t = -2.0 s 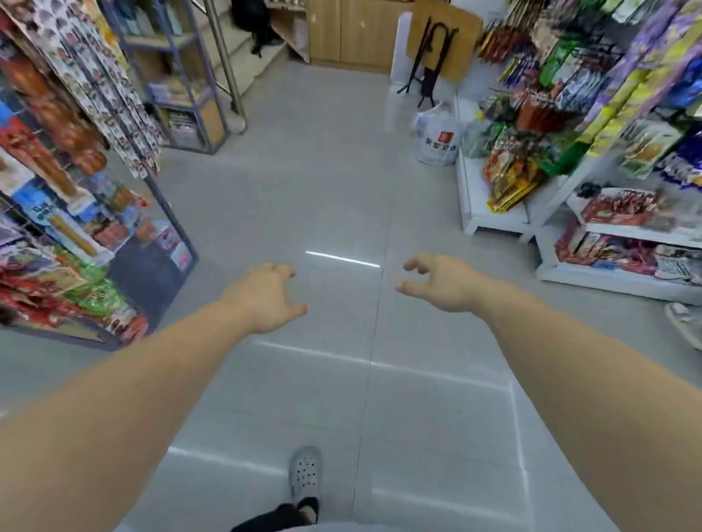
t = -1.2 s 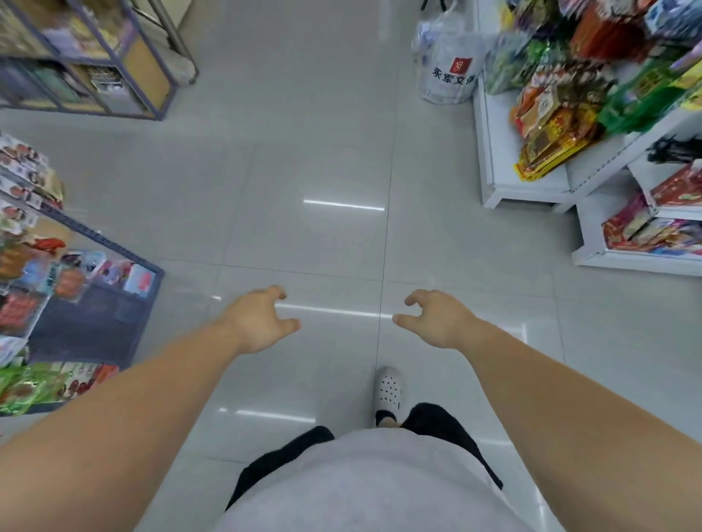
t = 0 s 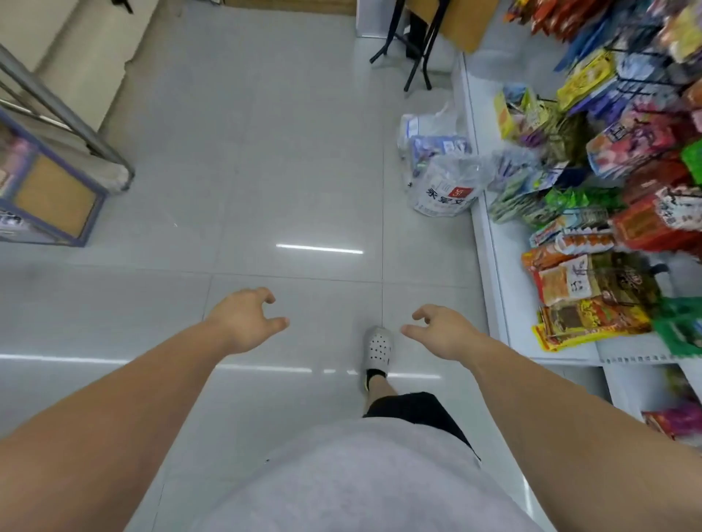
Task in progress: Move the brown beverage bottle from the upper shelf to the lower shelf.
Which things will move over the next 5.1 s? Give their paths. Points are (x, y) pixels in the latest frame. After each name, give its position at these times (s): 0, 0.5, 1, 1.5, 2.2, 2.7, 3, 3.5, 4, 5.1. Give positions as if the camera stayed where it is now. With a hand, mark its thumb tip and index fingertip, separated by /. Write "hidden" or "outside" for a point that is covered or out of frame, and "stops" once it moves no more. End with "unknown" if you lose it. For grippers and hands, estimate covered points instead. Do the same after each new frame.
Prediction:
left hand: (288, 317)/(272, 299) (307, 143)/(290, 141) (254, 13)/(246, 16) outside outside outside outside outside outside outside
right hand: (401, 328)/(413, 317) (391, 146)/(400, 151) (349, 22)/(362, 31) outside outside outside outside outside outside outside

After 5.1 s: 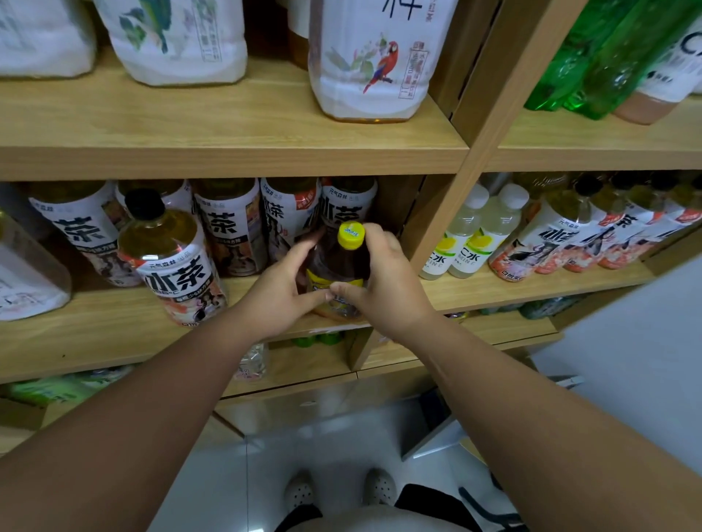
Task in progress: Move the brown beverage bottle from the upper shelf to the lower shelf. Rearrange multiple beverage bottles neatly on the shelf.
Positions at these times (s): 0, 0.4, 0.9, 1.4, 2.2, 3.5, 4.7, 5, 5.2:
brown iced tea bottle with yellow cap: (338, 272) (376, 318) (496, 377) (487, 342) (476, 307) (477, 318) stops
black-capped iced tea bottle with figure on label: (543, 233) (543, 233) (543, 233) (543, 233) (543, 233) (543, 233) (562, 240) (596, 255) (593, 285)
left hand: (336, 291)/(325, 230) (392, 357)/(389, 276) (545, 402)/(524, 345) (507, 363)/(499, 327) (488, 339)/(480, 311) (595, 311)/(571, 271) (586, 265)/(563, 223) (619, 286)/(613, 228) (627, 313)/(608, 249)
right hand: (332, 287)/(349, 235) (389, 341)/(394, 271) (536, 397)/(532, 350) (513, 359)/(511, 335) (476, 326)/(486, 318) (633, 295)/(620, 279) (598, 231)/(603, 212) (640, 242)/(642, 216) (638, 263)/(640, 233)

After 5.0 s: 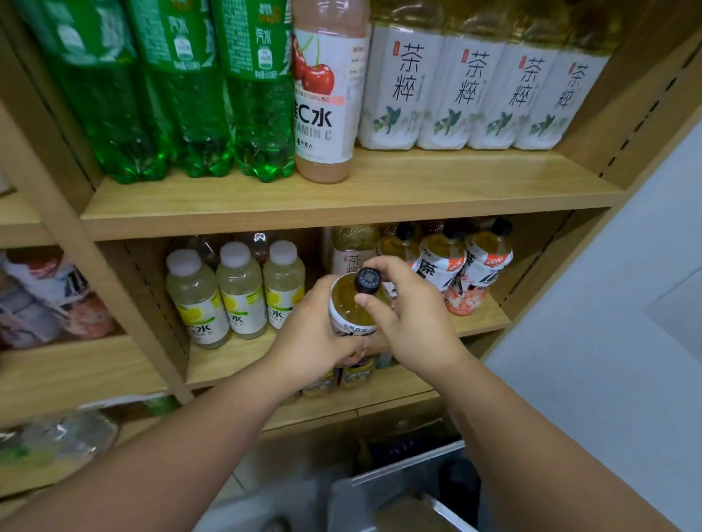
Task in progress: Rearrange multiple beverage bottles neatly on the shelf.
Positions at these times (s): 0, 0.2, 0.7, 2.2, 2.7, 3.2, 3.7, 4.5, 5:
black-capped iced tea bottle with figure on label: (355, 307) (328, 336) (123, 433) (117, 315) (100, 323) stops
black-capped peach iced tea bottle: (399, 247) (399, 247) (399, 247) (399, 247) (399, 247) (399, 247) (393, 274) (340, 336) (140, 380)
left hand: (370, 340)/(354, 280) (352, 371)/(325, 304) (133, 476)/(81, 401) (120, 330)/(106, 303) (215, 370)/(210, 322) (390, 305)/(376, 259) (400, 288)/(381, 231) (350, 353)/(334, 287) (167, 391)/(127, 316)
right hand: (360, 295)/(362, 267) (328, 319)/(328, 288) (64, 428)/(52, 387) (143, 319)/(137, 323) (293, 313)/(295, 306) (416, 288)/(426, 265) (410, 282)/(414, 262) (359, 335)/(355, 290) (174, 370)/(156, 318)

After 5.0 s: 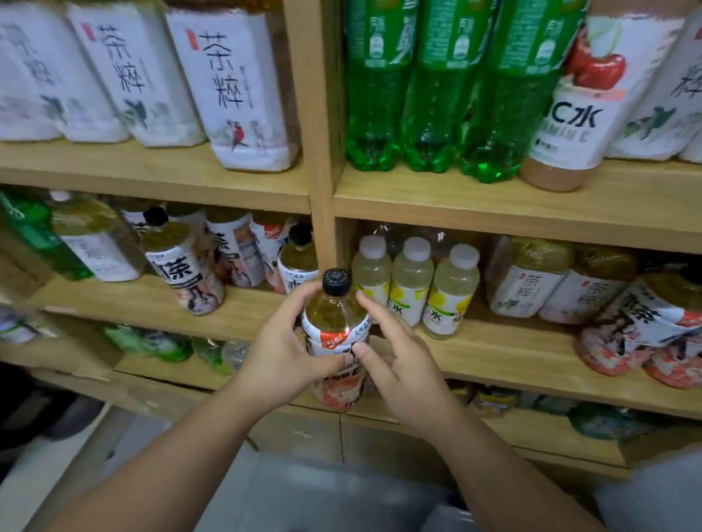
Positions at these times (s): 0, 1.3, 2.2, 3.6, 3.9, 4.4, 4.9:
black-capped iced tea bottle with figure on label: (298, 261) (294, 275) (301, 261) stops
black-capped peach iced tea bottle: (336, 340) (261, 270) stops
black-capped peach iced tea bottle: (634, 324) (634, 324) (634, 324) (633, 321) (589, 328) (512, 357) (323, 358)
black-capped peach iced tea bottle: (680, 356) (680, 356) (680, 356) outside (697, 349) (611, 362) (427, 358)
left hand: (349, 356)/(336, 284) (261, 284)/(252, 227) (476, 343)/(471, 307) (685, 350)/(646, 276) (641, 353)/(607, 296) (552, 387)/(532, 314) (341, 385)/(318, 312)
right hand: (359, 341)/(357, 291) (286, 310)/(296, 259) (537, 345)/(538, 333) outside (693, 358)/outside (604, 369)/(664, 319) (395, 364)/(445, 307)

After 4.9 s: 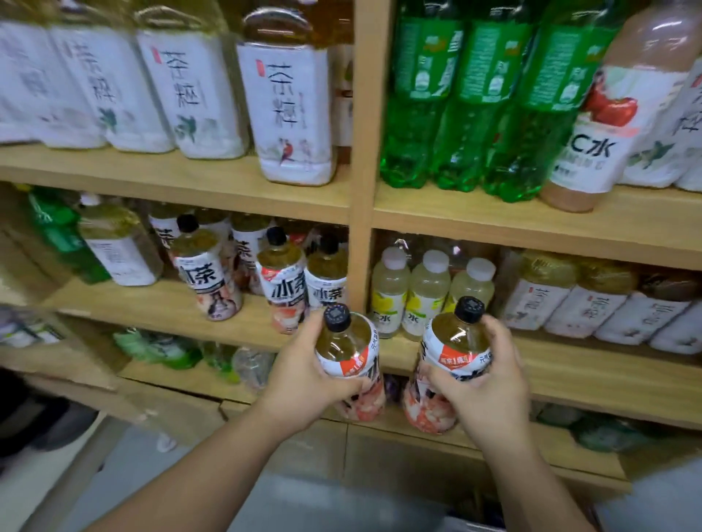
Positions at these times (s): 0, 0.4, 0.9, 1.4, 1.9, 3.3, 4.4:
black-capped peach iced tea bottle: (349, 362) (218, 317) (238, 286) (234, 285) (232, 285) (245, 269) (233, 263)
black-capped peach iced tea bottle: (448, 364) (315, 338) (298, 316) (282, 306) (267, 305) (255, 310) (81, 279)
left hand: (371, 387)/(350, 317) (233, 332)/(211, 270) (246, 296)/(223, 244) (249, 288)/(211, 247) (224, 294)/(222, 246) (236, 288)/(224, 237) (112, 316)/(114, 263)
right hand: (421, 368)/(468, 315) (290, 347)/(331, 289) (277, 328)/(311, 269) (264, 321)/(291, 260) (253, 321)/(282, 263) (245, 323)/(282, 271) (74, 306)/(109, 241)

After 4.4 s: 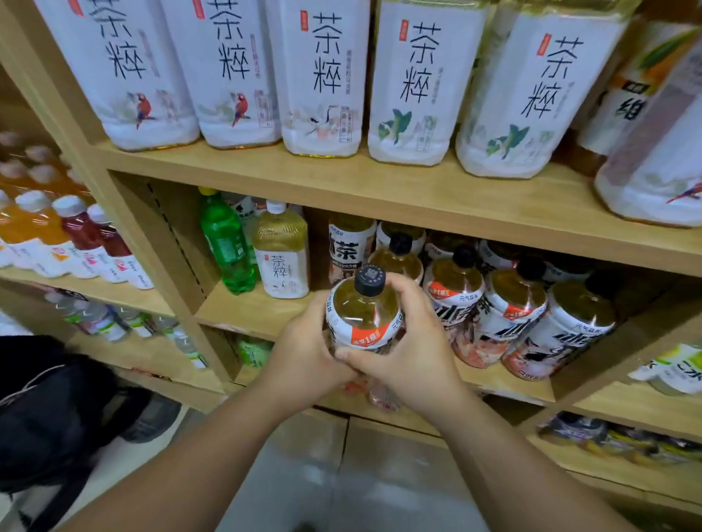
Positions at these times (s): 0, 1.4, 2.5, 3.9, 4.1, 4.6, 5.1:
black-capped peach iced tea bottle: (364, 329) (344, 280) (337, 277) (369, 308) (369, 308) hidden hidden
white-capped yellow tea bottle: (282, 252) (282, 252) (287, 258) (624, 462) outside outside outside
left hand: (369, 366)/(354, 297) (332, 299)/(313, 266) (281, 267)/(268, 218) outside/(685, 424) outside outside outside
right hand: (337, 356)/(371, 276) (377, 294)/(418, 275) (342, 286)/(331, 252) (698, 521)/outside outside outside outside

